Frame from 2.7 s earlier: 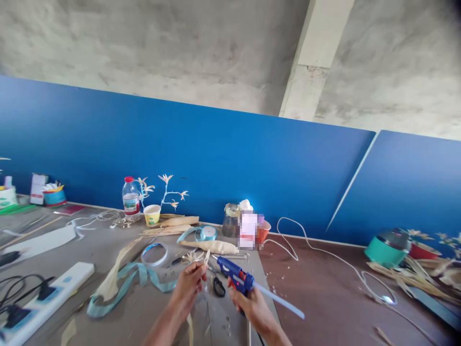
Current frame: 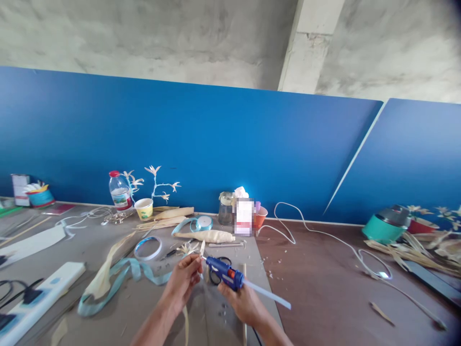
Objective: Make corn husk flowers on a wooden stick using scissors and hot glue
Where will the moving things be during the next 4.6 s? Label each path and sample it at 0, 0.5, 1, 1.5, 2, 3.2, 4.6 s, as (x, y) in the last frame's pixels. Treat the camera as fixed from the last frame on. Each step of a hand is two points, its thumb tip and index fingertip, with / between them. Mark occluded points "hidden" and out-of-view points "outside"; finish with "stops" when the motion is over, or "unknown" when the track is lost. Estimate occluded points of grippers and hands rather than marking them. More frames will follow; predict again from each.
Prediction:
corn husk flower bud on thin stem: (202, 251) (201, 250) (202, 252) (206, 252) (224, 265) (222, 270) (223, 271)
blue hot glue gun: hidden (225, 274) (242, 258) (247, 263) (252, 266) stops
left hand: (204, 257)/(202, 263) (203, 256)/(202, 262) (204, 257)/(202, 262) (208, 259)/(207, 264) (223, 273)/(223, 282) stops

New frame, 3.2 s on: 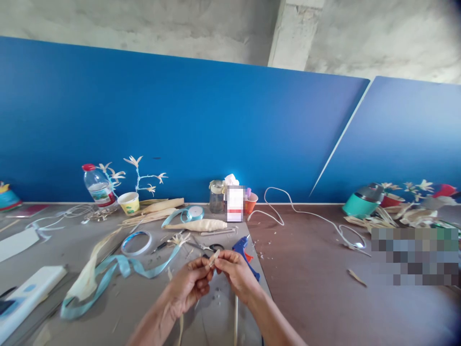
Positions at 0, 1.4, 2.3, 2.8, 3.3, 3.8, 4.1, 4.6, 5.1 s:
corn husk flower bud on thin stem: (213, 259) (214, 260) (216, 259) (214, 256) (216, 256) (215, 254) (216, 253) (215, 256) (207, 250)
left hand: (213, 266)/(209, 269) (216, 264)/(212, 268) (215, 264)/(213, 270) (215, 263)/(213, 267) (215, 262)/(209, 265) (215, 262)/(211, 268) (216, 263)/(213, 267) (213, 259)/(209, 259) (207, 259)/(206, 251)
right hand: (214, 260)/(212, 266) (214, 264)/(214, 264) (217, 262)/(215, 265) (216, 261)/(214, 262) (215, 262)/(215, 265) (214, 260)/(215, 267) (213, 258)/(214, 265) (214, 258)/(214, 252) (222, 258)/(219, 258)

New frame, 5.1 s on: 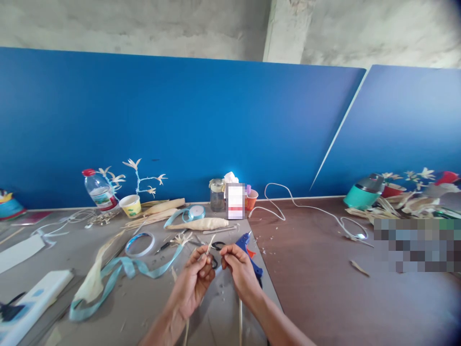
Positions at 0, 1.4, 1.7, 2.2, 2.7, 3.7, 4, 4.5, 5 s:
corn husk flower bud on thin stem: (209, 248) (207, 246) (209, 248) (213, 253) (211, 258) (218, 260) (217, 259) (217, 256) (215, 254)
left hand: (209, 256)/(208, 249) (209, 254)/(211, 257) (211, 256)/(213, 259) (216, 260)/(213, 262) (220, 262)/(221, 263) (219, 262)/(220, 269) (216, 260)/(219, 267) (218, 264)/(219, 273) (219, 263)/(218, 270)
right hand: (224, 255)/(222, 255) (228, 256)/(225, 263) (227, 250)/(228, 266) (223, 261)/(215, 256) (218, 260)/(210, 259) (225, 256)/(220, 262) (223, 257)/(219, 263) (222, 259)/(218, 266) (224, 254)/(215, 258)

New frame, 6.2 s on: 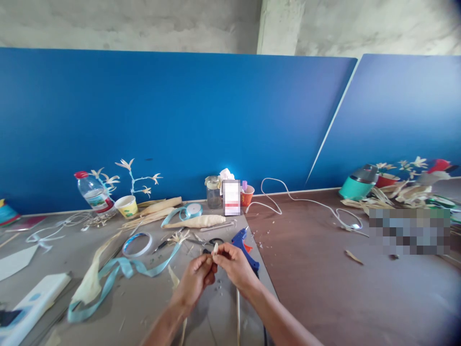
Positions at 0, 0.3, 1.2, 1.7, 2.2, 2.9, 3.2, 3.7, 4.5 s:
left hand: (215, 256)/(217, 268) (217, 259)/(218, 259) (213, 260)/(211, 268) (212, 262)/(211, 270) (212, 263)/(212, 270) (212, 260)/(214, 257) (211, 258)/(214, 263) (211, 256)/(209, 260) (216, 262)/(213, 270)
right hand: (214, 256)/(213, 258) (215, 252)/(217, 255) (216, 249)/(219, 257) (219, 247)/(224, 257) (218, 248)/(221, 258) (221, 244)/(223, 254) (220, 246)/(220, 257) (217, 248)/(217, 256) (215, 251)/(218, 260)

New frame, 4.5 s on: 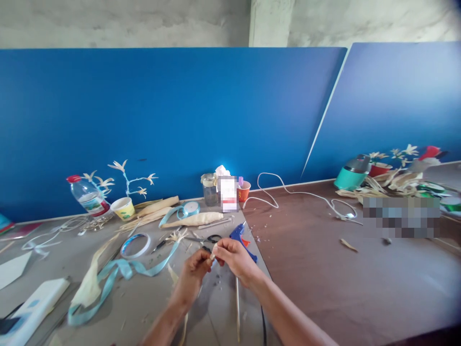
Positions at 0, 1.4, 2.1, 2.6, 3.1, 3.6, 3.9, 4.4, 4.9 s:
corn husk flower bud on thin stem: (213, 253) (214, 259) (218, 265) (202, 244) (202, 243) (199, 241) (197, 238) stops
left hand: (213, 258)/(211, 267) (213, 260)/(209, 270) (214, 266)/(213, 276) (201, 250)/(202, 255) (198, 248)/(201, 252) (197, 246)/(198, 253) (196, 245)/(198, 248) (193, 244)/(196, 245) (192, 244)/(194, 243)
right hand: (212, 248)/(215, 256) (213, 251)/(217, 260) (216, 251)/(226, 261) (224, 241)/(224, 244) (221, 242)/(220, 245) (219, 243)/(219, 250) (219, 243)/(219, 253) (217, 245)/(217, 254) (219, 242)/(217, 254)

